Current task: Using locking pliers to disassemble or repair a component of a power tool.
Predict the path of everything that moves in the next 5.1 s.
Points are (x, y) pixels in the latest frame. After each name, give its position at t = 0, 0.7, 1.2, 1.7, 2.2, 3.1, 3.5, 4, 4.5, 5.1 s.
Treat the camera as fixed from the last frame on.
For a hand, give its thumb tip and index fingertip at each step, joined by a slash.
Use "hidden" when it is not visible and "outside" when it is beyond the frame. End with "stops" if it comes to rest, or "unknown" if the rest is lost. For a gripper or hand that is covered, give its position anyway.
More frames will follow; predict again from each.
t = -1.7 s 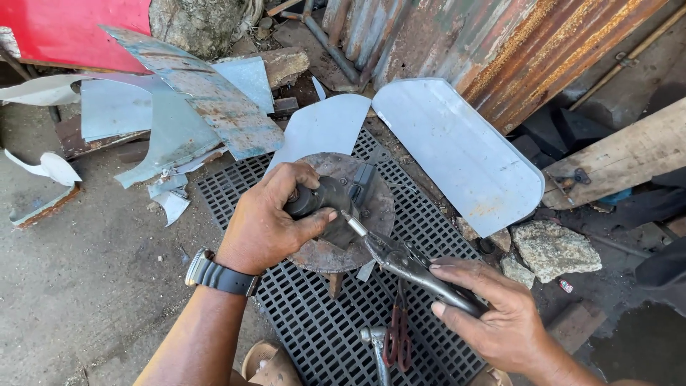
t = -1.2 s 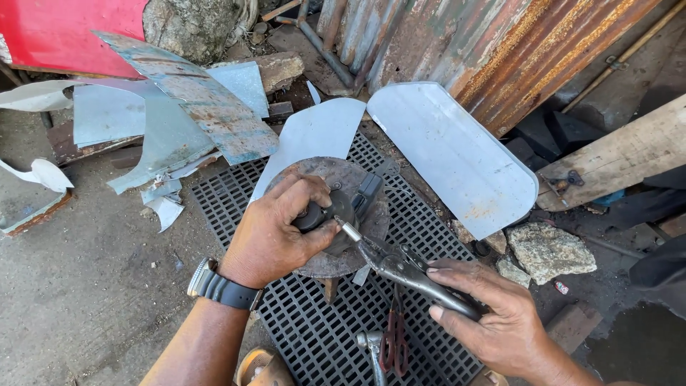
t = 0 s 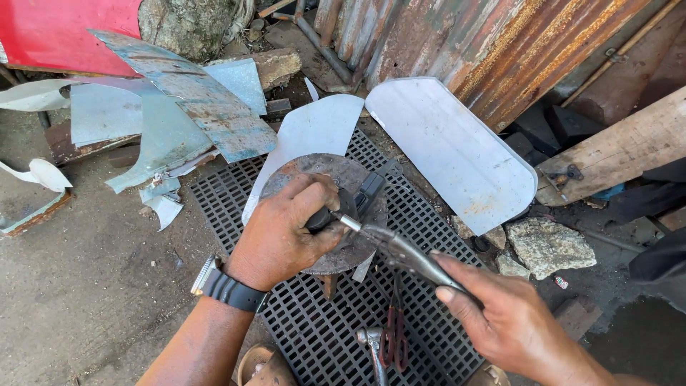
dark gray electric drill: (342, 208) (348, 205) (350, 213) (350, 210) (348, 211) (350, 212) (356, 219) (361, 225) (350, 229) (360, 232)
locking pliers with clamped screwdriver bit: (411, 255) (425, 255) (420, 289) (410, 269) (407, 277) (422, 266) (427, 275) (416, 287) (415, 305) (426, 289)
left hand: (338, 231)/(334, 208) (351, 224)/(343, 208) (345, 236)/(344, 220) (339, 236)/(338, 216) (342, 234)/(336, 215) (357, 235)/(343, 218) (355, 243)/(351, 235) (350, 240)/(360, 214) (334, 212)/(346, 195) (354, 212)/(364, 233)
right hand: (443, 299)/(441, 255) (450, 304)/(443, 241) (457, 297)/(424, 308) (431, 325)/(428, 250) (437, 295)/(412, 299) (442, 298)/(424, 249) (455, 277)/(422, 252) (433, 321)/(425, 277) (441, 309)/(408, 273) (438, 335)/(431, 265)

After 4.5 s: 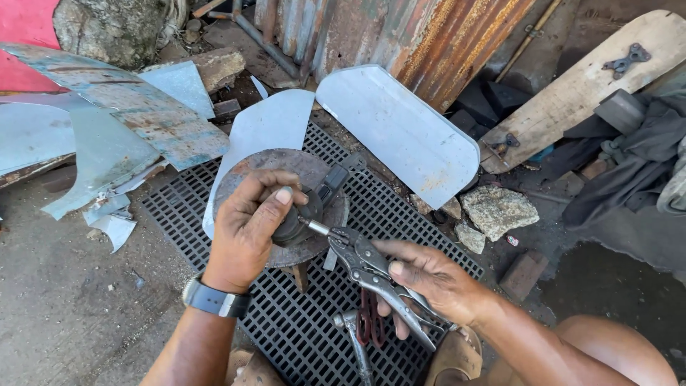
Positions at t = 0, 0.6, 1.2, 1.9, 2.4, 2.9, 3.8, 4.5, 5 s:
dark gray electric drill: (303, 211) (313, 213) (334, 209) (329, 210) (316, 211) (309, 212) (312, 219) (311, 215) (313, 214)
locking pliers with clamped screwdriver bit: (375, 273) (383, 258) (386, 275) (382, 263) (405, 268) (378, 260) (380, 268) (382, 255) (377, 247)
left hand: (285, 196)/(297, 179) (304, 193)/(318, 213) (327, 213)/(330, 229) (311, 200)/(323, 219) (295, 194)/(313, 208) (289, 189)/(308, 195) (304, 195)/(320, 207) (290, 188)/(311, 194) (293, 186)/(316, 194)
right hand: (397, 272)/(366, 246) (398, 297)/(386, 235) (403, 277)/(390, 286) (392, 281)/(377, 263) (420, 286)/(378, 262) (389, 284)/(378, 242) (393, 281)/(372, 273) (393, 276)/(381, 244) (386, 271)/(377, 242)

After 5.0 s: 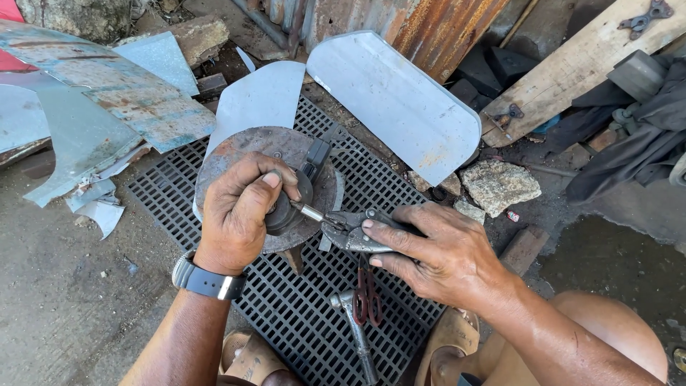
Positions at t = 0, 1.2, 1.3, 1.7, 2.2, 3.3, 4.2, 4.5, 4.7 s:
locking pliers with clamped screwdriver bit: (367, 234) (370, 233) (368, 234) (369, 232) (376, 249) (370, 225) (363, 234) (357, 230) (361, 223)
left hand: (270, 170)/(296, 177) (274, 176)/(293, 187) (274, 176)/(295, 185) (279, 180)/(301, 186) (262, 167)/(291, 180) (278, 177)/(301, 178) (260, 175)/(281, 169) stops
right hand: (377, 259)/(366, 229) (384, 259)/(374, 230) (382, 258)/(372, 229) (384, 256)/(368, 230) (391, 242)/(359, 241) (379, 249)/(366, 223) (372, 257)/(362, 225) (365, 255)/(359, 221) (373, 249)/(363, 221)

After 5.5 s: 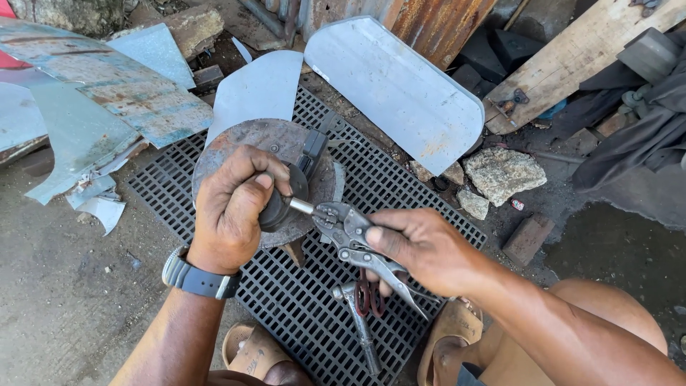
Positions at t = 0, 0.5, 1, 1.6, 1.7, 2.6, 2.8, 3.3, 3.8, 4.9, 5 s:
dark gray electric drill: (292, 193) (294, 197) (312, 204) (301, 201) (299, 200) (282, 191) stops
locking pliers with clamped screwdriver bit: (362, 243) (369, 242) (380, 244) (368, 244) (364, 245) (380, 239) (364, 230) (355, 232) (359, 217) (364, 227) (362, 227)
left hand: (263, 176)/(286, 179) (277, 175)/(299, 178) (301, 192)/(322, 196) (285, 181)/(307, 180) (284, 180)/(306, 178) (250, 166)/(273, 156) (251, 171)/(278, 159) (252, 168)/(280, 160) (271, 174)/(294, 171) (251, 171)/(275, 160) (254, 171)/(279, 160)
right hand: (371, 241)/(354, 243) (365, 281)/(359, 216) (391, 257)/(360, 232) (371, 264)/(364, 238) (375, 265)/(364, 239) (393, 229)/(360, 208) (364, 249)/(351, 215) (350, 251)/(343, 215) (361, 242)/(352, 208) stops

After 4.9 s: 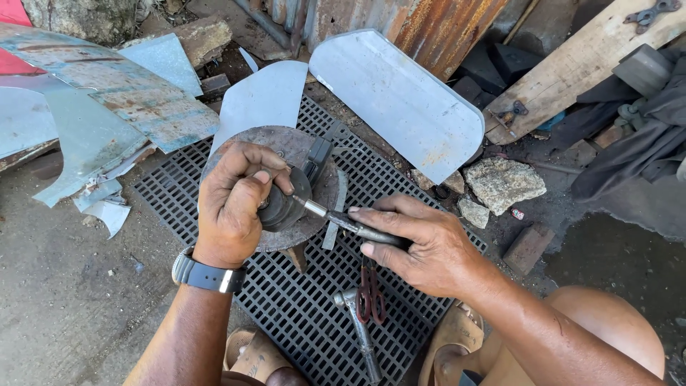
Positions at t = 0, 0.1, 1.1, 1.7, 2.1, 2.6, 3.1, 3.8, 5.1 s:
locking pliers with clamped screwdriver bit: (367, 231) (365, 231) (369, 234) (381, 266) (379, 229) (353, 242) (350, 227) (355, 236) (361, 233)
left hand: (259, 176)/(282, 165) (262, 175)/(285, 165) (286, 181)/(305, 176) (281, 179)/(304, 172) (240, 164)/(260, 151) (246, 170)/(266, 156) (255, 172)/(277, 158) (241, 171)/(261, 158) (272, 179)/(294, 177)
right hand: (367, 248)/(354, 212) (364, 249)/(351, 215) (362, 252)/(353, 214) (364, 243)/(340, 248) (395, 253)/(360, 221) (369, 275)/(357, 226) (377, 253)/(364, 215) (375, 241)/(355, 253) (379, 262)/(368, 218)

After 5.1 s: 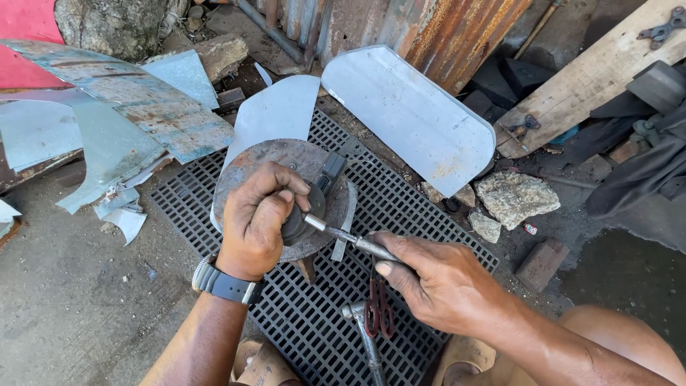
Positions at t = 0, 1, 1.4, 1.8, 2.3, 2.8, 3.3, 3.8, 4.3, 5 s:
dark gray electric drill: (304, 209) (295, 199) (294, 199) (284, 195) (276, 193) (285, 194) (293, 201) (293, 199) (285, 198) (293, 239)
locking pliers with clamped screwdriver bit: (371, 247) (368, 245) (359, 252) (354, 244) (332, 244) (337, 241) (349, 252) (346, 261) (389, 234) (490, 161)
left hand: (286, 193)/(307, 191) (261, 176)/(282, 170) (260, 177)/(283, 172) (237, 163)/(258, 163) (192, 144)/(254, 161) (213, 149)/(270, 173) (250, 163)/(285, 185) (244, 162)/(281, 181) (289, 186)/(247, 165) (180, 207)/(211, 177)
right hand: (389, 276)/(379, 232) (382, 275)/(358, 238) (380, 277)/(361, 237) (373, 273)/(360, 232) (352, 272)/(340, 229) (356, 263)/(349, 228) (364, 277)/(357, 234) (357, 276)/(345, 285) (405, 259)/(393, 240) (495, 174)/(481, 173)

